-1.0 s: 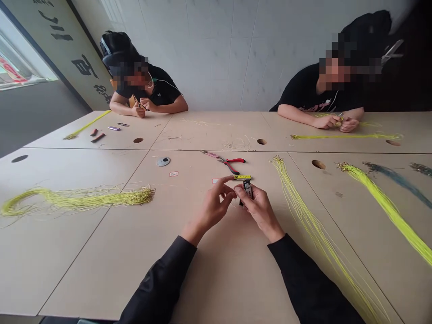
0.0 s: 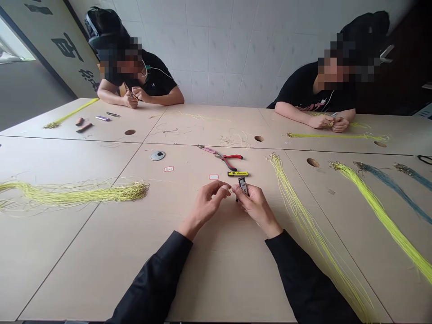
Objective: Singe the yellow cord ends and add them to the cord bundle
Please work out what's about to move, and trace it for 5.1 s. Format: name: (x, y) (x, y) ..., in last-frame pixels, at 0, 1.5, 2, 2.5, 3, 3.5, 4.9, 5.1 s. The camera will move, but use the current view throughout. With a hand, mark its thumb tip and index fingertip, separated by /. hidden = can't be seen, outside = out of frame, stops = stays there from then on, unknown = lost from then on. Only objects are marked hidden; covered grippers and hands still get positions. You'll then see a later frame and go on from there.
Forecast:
left hand: (228, 186)/(232, 192) (234, 193)/(230, 197) (234, 194)/(230, 198) (235, 195)/(230, 199) (233, 188)/(231, 192) (236, 190)/(233, 196) stops
right hand: (233, 187)/(239, 197) (234, 187)/(234, 191) (234, 185)/(235, 190) (234, 187)/(236, 195) (244, 179)/(240, 196) (235, 186)/(235, 192) stops

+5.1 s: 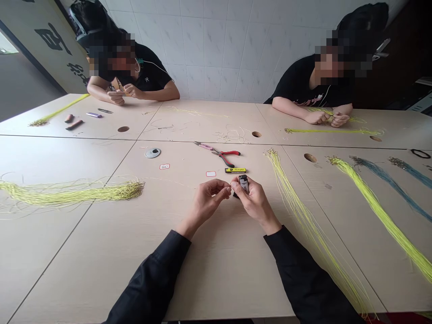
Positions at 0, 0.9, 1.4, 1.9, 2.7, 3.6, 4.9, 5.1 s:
black and white lighter: (244, 184) (236, 188) (234, 188) (234, 187) (245, 181) (238, 189) stops
thin yellow cord: (230, 186) (230, 186) (230, 185) (229, 184) (228, 183) (225, 183) (221, 187) (220, 185)
left hand: (231, 188)/(230, 192) (229, 188)/(229, 193) (229, 187)/(229, 192) (229, 185)/(229, 189) (228, 184)/(227, 188) (227, 183)/(227, 184) (219, 177)/(221, 174) (215, 177)/(217, 172)
right hand: (233, 183)/(231, 188) (237, 181)/(244, 197) (235, 181)/(242, 198) (235, 179)/(242, 198) (237, 177)/(232, 181) (237, 178)/(231, 191) (225, 187)/(222, 190) (224, 187)/(220, 189)

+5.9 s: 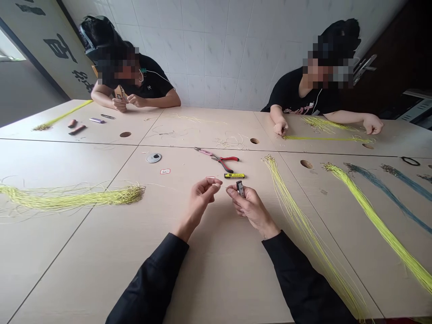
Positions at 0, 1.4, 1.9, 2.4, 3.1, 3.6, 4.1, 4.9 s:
black and white lighter: (240, 189) hidden (286, 153) (254, 157) (249, 181) (255, 179) (263, 178) (248, 191)
thin yellow cord: (223, 185) hidden (300, 215) hidden hidden hidden hidden hidden
thin yellow cord: hidden hidden hidden hidden hidden hidden (138, 188) (182, 194)
left hand: (220, 184)/(221, 185) (223, 189)/(225, 192) (221, 189)/(224, 191) (220, 193)/(225, 192) (220, 194)/(226, 193) (135, 183)/(142, 184) (139, 184)/(140, 187) (234, 191)/(234, 194)

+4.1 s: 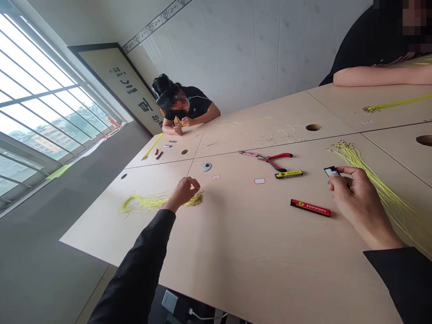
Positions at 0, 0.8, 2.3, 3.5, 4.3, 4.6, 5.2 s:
black and white lighter: (332, 172) (309, 190) (306, 192) stops
thin yellow cord: (198, 191) (233, 195) (292, 196) (288, 190) stops
left hand: (199, 187)/(200, 190) (289, 190)/(290, 194) (289, 195)/(290, 199) (286, 189)/(287, 192) (290, 192)/(290, 190) (289, 191)/(287, 195) (288, 191)/(287, 193)
right hand: (330, 176)/(333, 173) (292, 191)/(294, 193) (291, 193)/(294, 197) (286, 190)/(298, 201) (288, 191)/(299, 201) (289, 190)/(298, 200) (287, 190)/(293, 198)

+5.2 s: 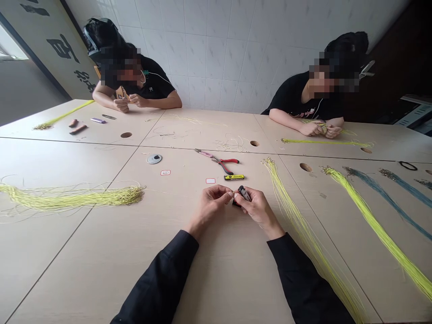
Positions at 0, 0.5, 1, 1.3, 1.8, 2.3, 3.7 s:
thin yellow cord: (234, 193) (234, 192) (235, 192) (235, 192) (234, 191) (235, 193) (355, 199)
right hand: (233, 193)/(236, 200) (234, 193)/(238, 202) (234, 194)/(238, 202) (234, 193)/(238, 202) (244, 184)/(246, 200) (240, 188)/(248, 204) unknown

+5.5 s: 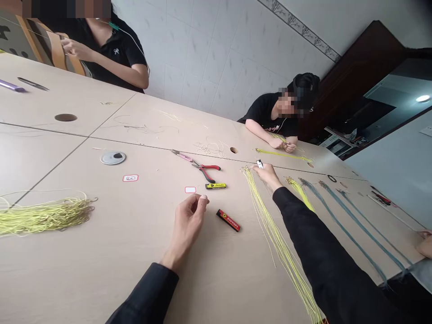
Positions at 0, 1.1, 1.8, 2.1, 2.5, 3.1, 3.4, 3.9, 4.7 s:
black and white lighter: (260, 164) (248, 167) (222, 182) (217, 201) (232, 206) stops
left hand: (207, 195)/(208, 208) (207, 195)/(208, 208) (205, 198)/(209, 210) (185, 199)/(191, 191) (56, 198)/(75, 193) (43, 216)/(69, 215) (55, 233)/(63, 229) (62, 229)/(64, 234) (43, 235)/(53, 235)
right hand: (251, 166)/(253, 169) (243, 171)/(247, 174) (215, 185)/(220, 187) (208, 203)/(211, 202) (221, 206)/(221, 206) (226, 206)/(224, 208) stops

